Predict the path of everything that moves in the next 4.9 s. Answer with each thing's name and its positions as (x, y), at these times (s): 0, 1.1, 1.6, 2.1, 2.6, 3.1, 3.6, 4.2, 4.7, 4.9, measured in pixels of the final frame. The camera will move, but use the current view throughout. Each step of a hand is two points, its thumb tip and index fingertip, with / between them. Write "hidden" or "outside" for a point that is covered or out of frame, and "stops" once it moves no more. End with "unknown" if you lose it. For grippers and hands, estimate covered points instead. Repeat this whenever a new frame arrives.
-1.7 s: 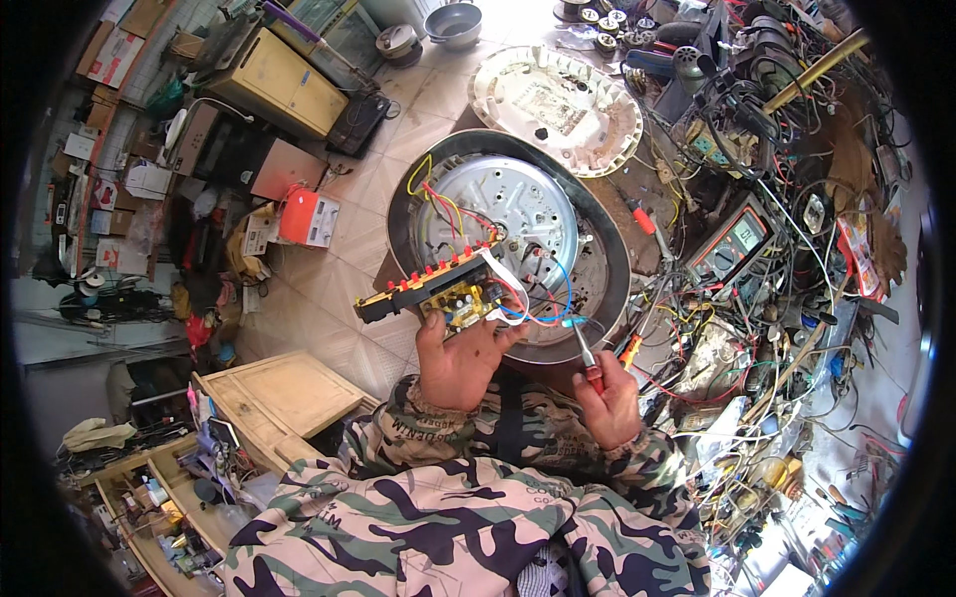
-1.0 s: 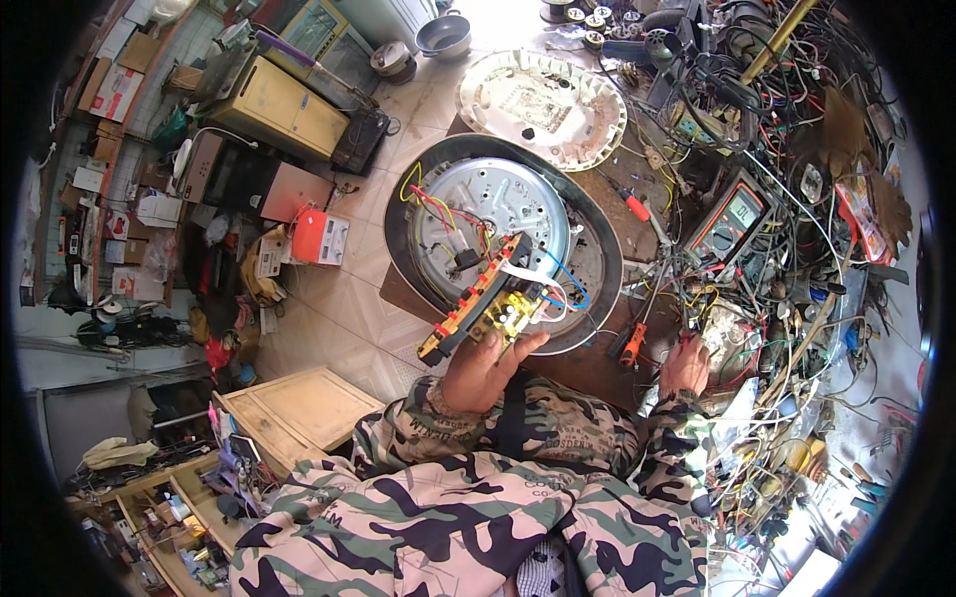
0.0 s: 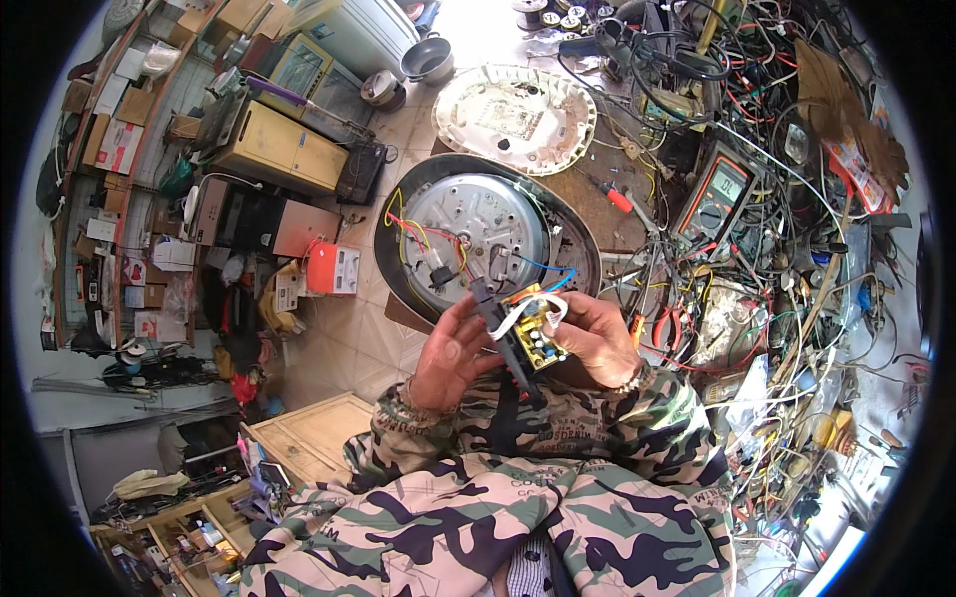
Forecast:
circuit board with black button panel and wires: (521, 334) (481, 342) (484, 337) (508, 331) (517, 324) (489, 345) (491, 359) (485, 337) stops
long orange-handled screwdriver: (638, 321) (638, 321) (639, 324) (658, 327) (648, 326) (650, 326) (679, 323) (600, 311) (490, 276) (486, 273)
left hand: (458, 342)/(476, 297) (462, 323)/(491, 298) (472, 324)/(503, 299) (503, 340)/(522, 297) (519, 355)/(513, 299) (497, 374)/(485, 322) (505, 393)/(494, 339) (491, 354)/(476, 308) (494, 359)/(482, 311) (493, 360)/(483, 313)
right hand: (547, 328)/(532, 305) (633, 342)/(651, 339) (627, 339)/(643, 342) (648, 344)/(661, 347) (635, 343)/(654, 339) (639, 346)/(656, 345) (687, 345)/(701, 343) (702, 342)/(760, 305) (590, 304)/(631, 253) (588, 300)/(625, 251)

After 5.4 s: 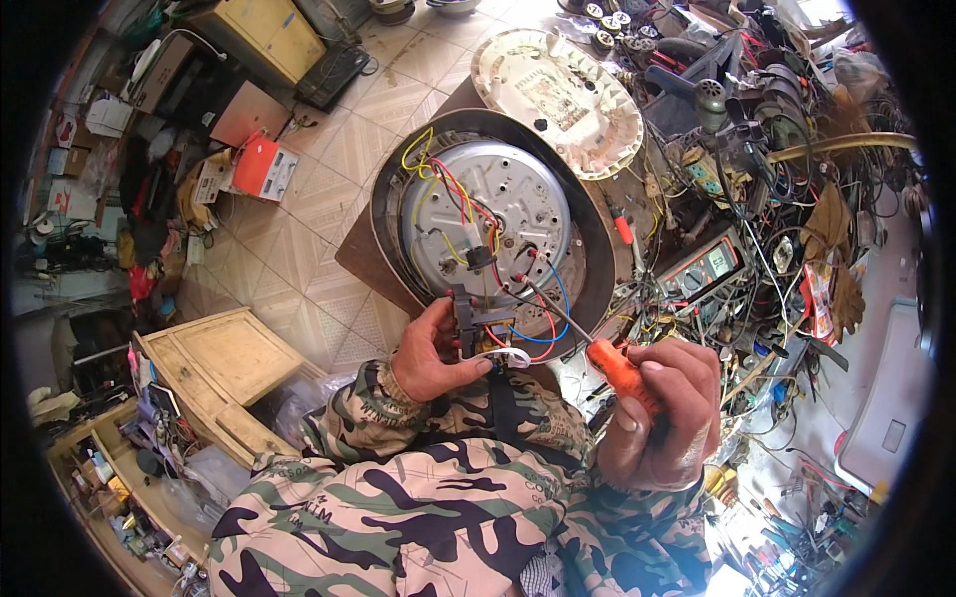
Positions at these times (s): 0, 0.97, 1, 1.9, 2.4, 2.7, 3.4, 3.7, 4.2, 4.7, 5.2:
circuit board with black button panel and wires: (482, 334) (479, 327) (481, 327) (476, 346) (479, 343) (494, 354) stops
long orange-handled screwdriver: (597, 351) (688, 383) (678, 384) (601, 358) (609, 347) (648, 357) (618, 375) (618, 371) (602, 360) (605, 359) (623, 362)
left hand: (488, 365)/(478, 303) (473, 337)/(460, 277) (470, 335)/(459, 277) (460, 339)/(449, 293) (469, 341)/(453, 296) (484, 319)/(488, 291) (510, 283)/(526, 271) stops
right hand: (601, 387)/(654, 360) (719, 410)/(702, 398) (703, 411)/(688, 401) (594, 369)/(607, 363) (603, 358)/(616, 350) (649, 371)/(665, 369) (621, 394)/(679, 392) (619, 392)/(683, 388) (604, 377)/(653, 373) (612, 378)/(662, 376) (635, 383)/(690, 384)

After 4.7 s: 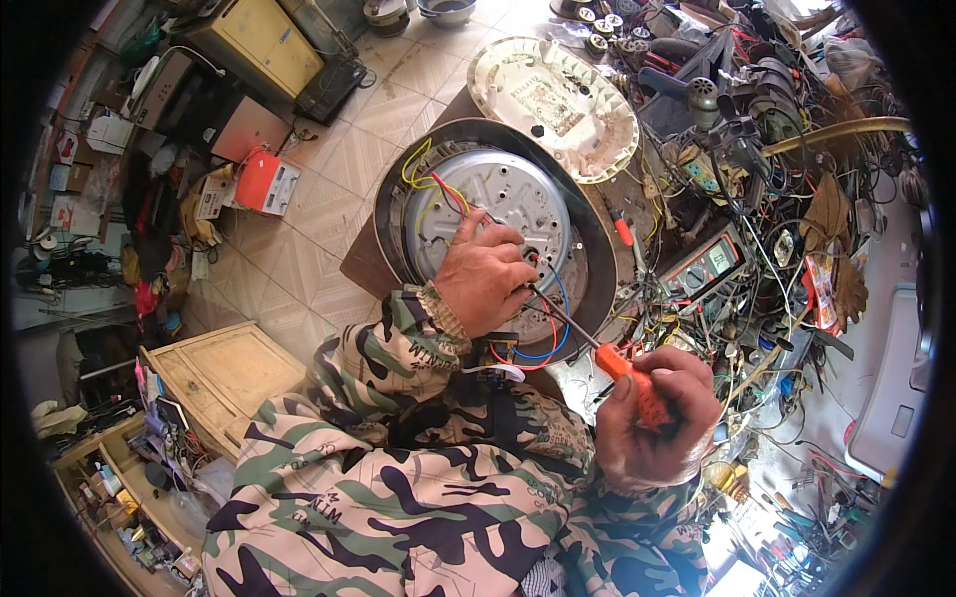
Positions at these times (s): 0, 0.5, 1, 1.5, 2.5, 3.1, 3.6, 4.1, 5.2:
long orange-handled screwdriver: (605, 357) (624, 359) (615, 353) (622, 347) (603, 360) (601, 329) (575, 311) (569, 308) (609, 340)
right hand: (613, 375)/(661, 371) (636, 379)/(690, 378) (626, 370)/(679, 366) (636, 361)/(683, 358) (612, 378)/(655, 376) (654, 374)/(656, 341) (679, 394)/(646, 366) (577, 380)/(593, 344) (625, 355)/(637, 339)

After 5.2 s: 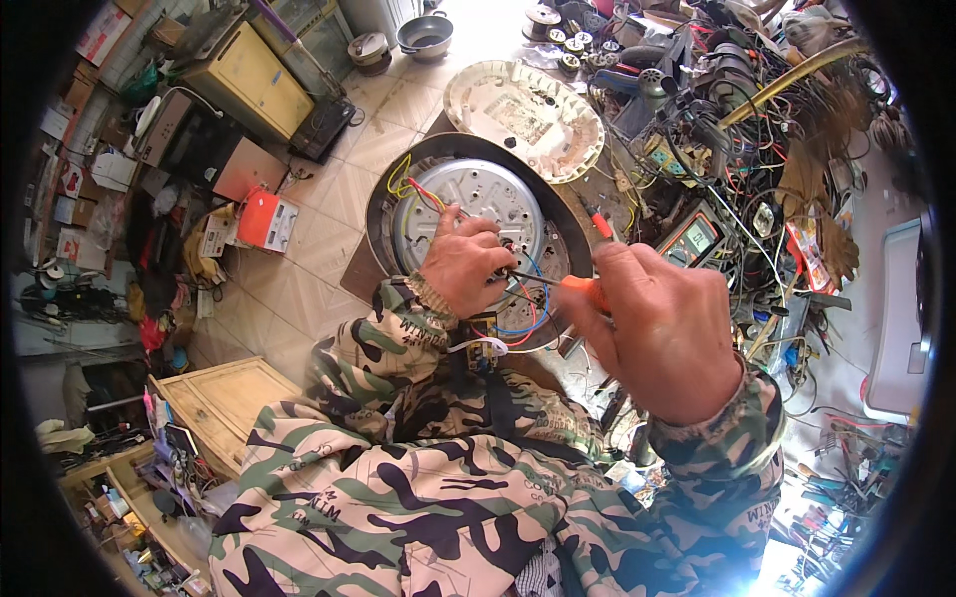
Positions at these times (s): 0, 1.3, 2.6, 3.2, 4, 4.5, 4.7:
long orange-handled screwdriver: (571, 287) (603, 276) (589, 283) (599, 282) (603, 287) (688, 299) (660, 327)
left hand: (499, 283)/(507, 266) (503, 279)/(508, 263) (504, 279)/(511, 262) (505, 279)/(513, 263) (503, 278)/(511, 266) (510, 266)/(515, 256) (500, 257)/(508, 246)
right hand: (590, 302)/(595, 280) (595, 290)/(603, 258) (593, 293)/(602, 262) (603, 297)/(619, 266) (645, 326)/(635, 310) (700, 326)/(719, 318) (665, 346)/(680, 341)

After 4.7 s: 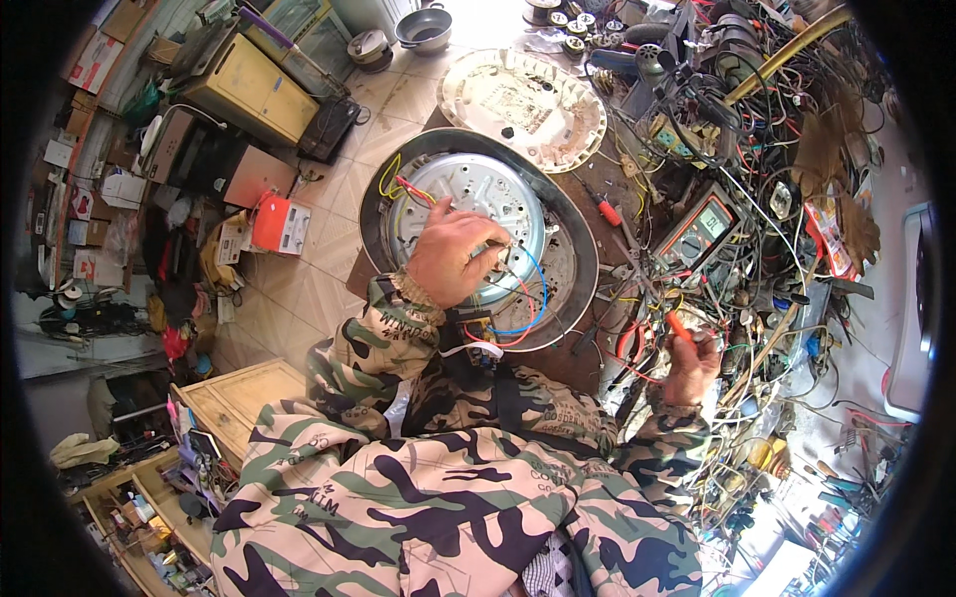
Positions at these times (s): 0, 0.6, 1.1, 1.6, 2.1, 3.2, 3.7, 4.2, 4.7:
circuit board with black button panel and wires: (475, 337) (475, 337) (475, 337) (475, 337) (456, 342) (464, 338) stops
long orange-handled screwdriver: (672, 319) (655, 322) (634, 325) hidden hidden (626, 333) (670, 317) (613, 284) (595, 270)
left hand: (496, 255)/(504, 243) (476, 308)/(470, 293) (526, 364)/(531, 345) (402, 333)/(391, 324) (463, 371)/(468, 346) (507, 248)/(512, 240) (500, 255)/(510, 240) (509, 257)/(515, 240) (512, 256)/(513, 242)
right hand: (679, 339)/(694, 333) (615, 336)/(621, 331) (532, 364)/(522, 352) (607, 277)/(602, 272) (600, 217)/(604, 217) (619, 349)/(635, 342) (678, 331)/(696, 319) (627, 310)/(698, 282) (606, 292)/(665, 264)

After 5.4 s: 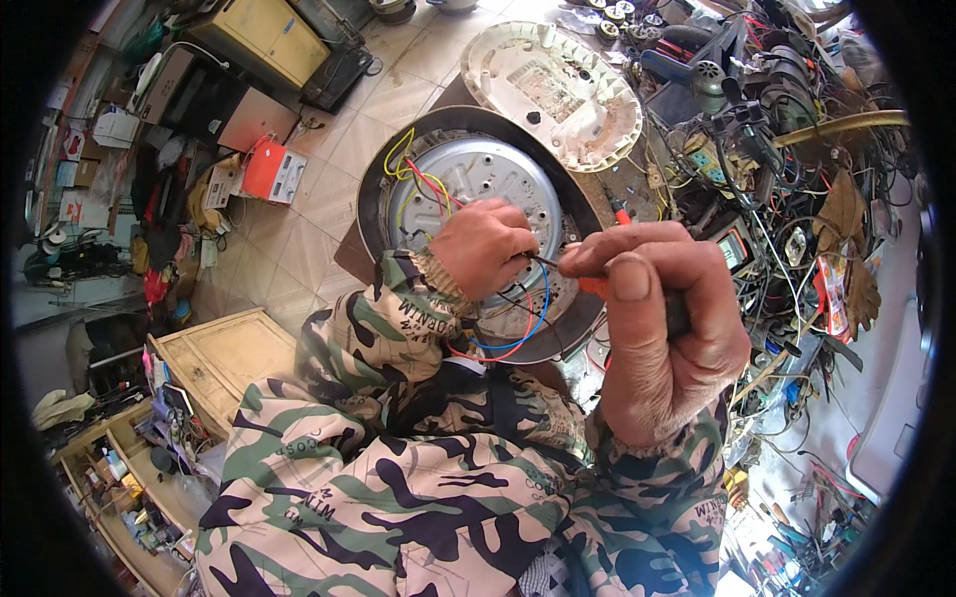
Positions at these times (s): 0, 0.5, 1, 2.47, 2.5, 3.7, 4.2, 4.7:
long orange-handled screwdriver: (589, 279) (585, 267) (584, 249) (577, 237) (578, 238) (598, 236) (590, 235) (639, 267)
right hand: (601, 273)/(614, 269) (629, 290)/(641, 306) (634, 283)/(638, 284) (698, 309)/(669, 313) (693, 318)/(667, 318) (728, 240)/(693, 236) (748, 239)/(697, 278) (791, 307)/(741, 310)

